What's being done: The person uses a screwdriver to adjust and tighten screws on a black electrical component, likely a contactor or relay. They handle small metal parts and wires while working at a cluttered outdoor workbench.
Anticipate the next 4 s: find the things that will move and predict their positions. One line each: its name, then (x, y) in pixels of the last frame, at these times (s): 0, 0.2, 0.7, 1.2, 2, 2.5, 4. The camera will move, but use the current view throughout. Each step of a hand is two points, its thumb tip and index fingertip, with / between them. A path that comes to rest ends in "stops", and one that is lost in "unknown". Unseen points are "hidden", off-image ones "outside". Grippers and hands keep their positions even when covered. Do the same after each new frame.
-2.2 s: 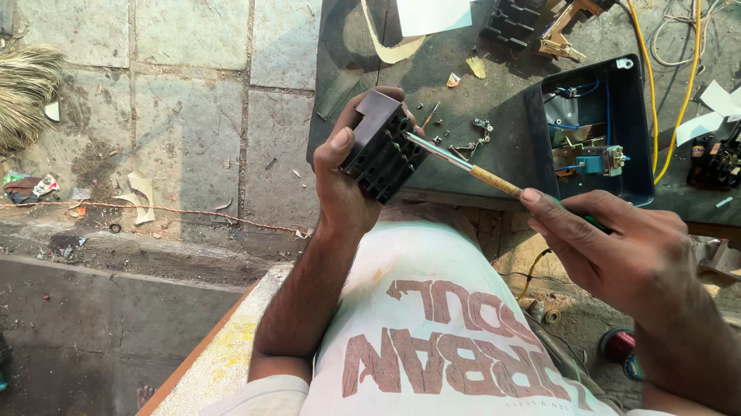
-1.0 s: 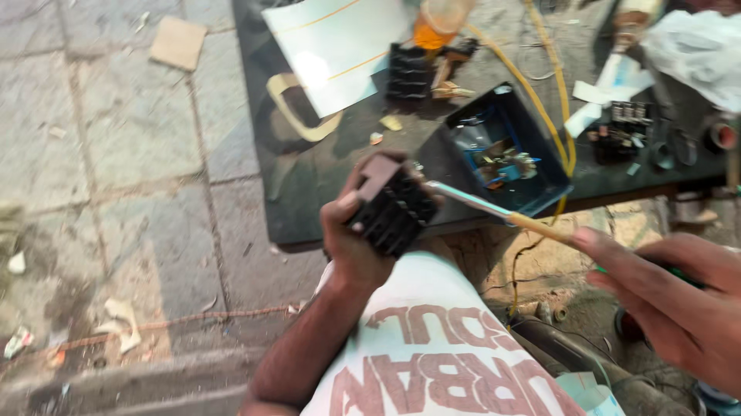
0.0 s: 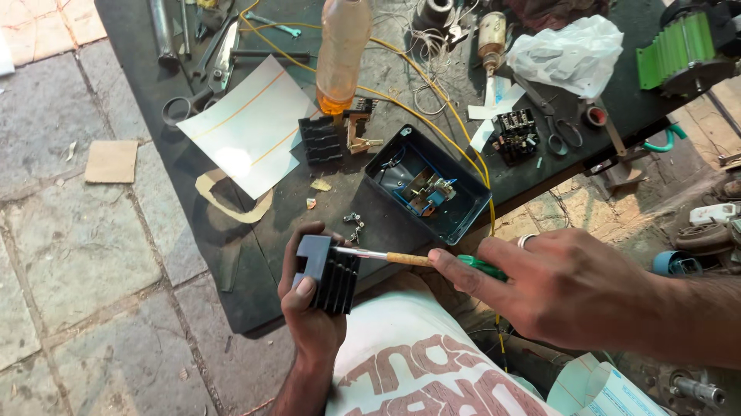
black ribbed contactor block: (326, 274) (321, 277) (316, 277) (314, 271) (309, 281) (308, 285) (297, 283)
long green-handled screwdriver: (417, 260) (415, 266) (413, 257) (440, 261) (414, 260) (415, 265) (400, 261)
left hand: (308, 280)/(317, 221) (309, 281)/(312, 223) (300, 287)/(303, 224) (269, 275)/(301, 226) (289, 299)/(295, 237) (286, 304)/(294, 240) (262, 309)/(282, 249)
right hand: (496, 285)/(440, 252) (508, 288)/(444, 264) (468, 296)/(438, 254) (515, 298)/(464, 257) (486, 302)/(438, 254) (485, 278)/(453, 255) (466, 280)/(435, 256)

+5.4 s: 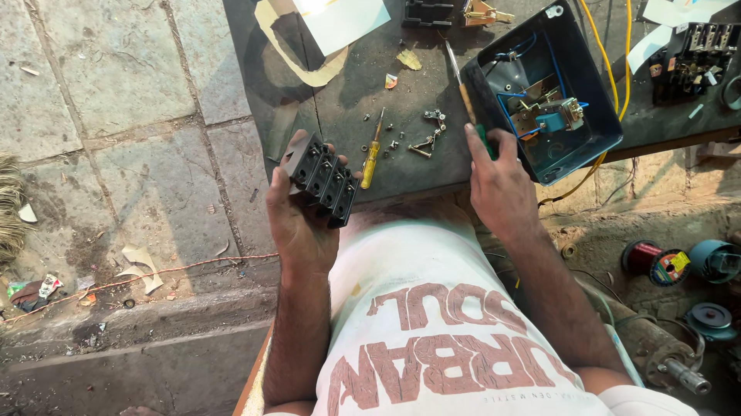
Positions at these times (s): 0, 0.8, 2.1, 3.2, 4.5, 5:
black ribbed contactor block: (321, 179) (363, 178) (374, 177) (372, 181) (366, 189) (339, 201)
long green-handled screwdriver: (468, 104) (453, 97) stops
small metal contact strip: (424, 144) (417, 150) (398, 193) (410, 190) (394, 188) (350, 202)
left hand: (271, 171)/(301, 134) (344, 176)/(348, 132) (376, 177)/(354, 148) (369, 194)/(347, 140) (375, 190)/(349, 155) (332, 204)/(310, 152)
right hand: (471, 163)/(470, 124) (424, 152)/(423, 146) (410, 181)/(421, 168) (427, 182)/(445, 150) (425, 178)/(440, 155) (450, 139)/(452, 127)

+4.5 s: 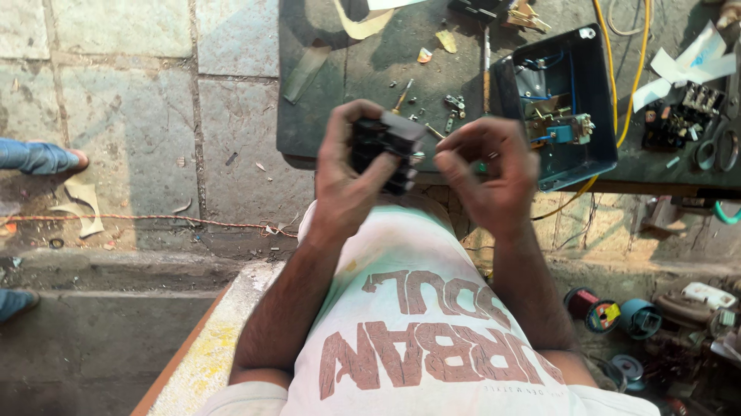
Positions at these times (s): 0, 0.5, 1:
black ribbed contactor block: (387, 151) (355, 158) (339, 162)
small metal contact strip: (416, 157) (366, 162) (342, 167)
left hand: (395, 155)/(379, 113) (350, 158)/(336, 101) (327, 164)/(317, 106)
right hand: (447, 154)/(468, 134) (468, 128)/(472, 118) (417, 127)/(419, 114)

